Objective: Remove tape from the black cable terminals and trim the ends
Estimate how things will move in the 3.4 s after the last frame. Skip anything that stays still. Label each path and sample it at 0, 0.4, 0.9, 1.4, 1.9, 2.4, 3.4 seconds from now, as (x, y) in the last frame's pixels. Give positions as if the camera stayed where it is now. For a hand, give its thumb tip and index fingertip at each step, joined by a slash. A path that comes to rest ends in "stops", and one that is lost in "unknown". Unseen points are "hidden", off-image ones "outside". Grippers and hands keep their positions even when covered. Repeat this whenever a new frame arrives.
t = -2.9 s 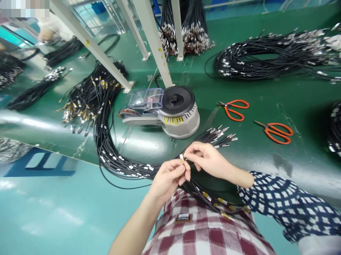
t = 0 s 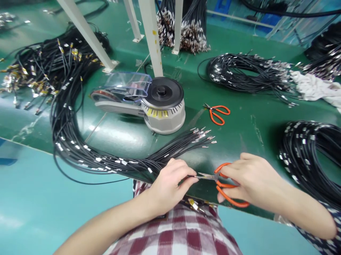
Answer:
orange-handled scissors: (224, 183) (221, 184) (222, 185) (221, 186) (221, 188) stops
black cable with metal terminal: (193, 176) (193, 179) (193, 179) (193, 180) (194, 184) stops
left hand: (196, 176)/(197, 177) (194, 177)/(196, 179) (193, 178)/(195, 181) (192, 179)/(194, 182) (194, 182)/(195, 185) stops
right hand: (216, 192)/(234, 184) (212, 192)/(231, 185) (213, 193)/(229, 187) (214, 189)/(232, 187) (216, 192)/(234, 189) (215, 189)/(231, 187) (211, 192)/(228, 190)

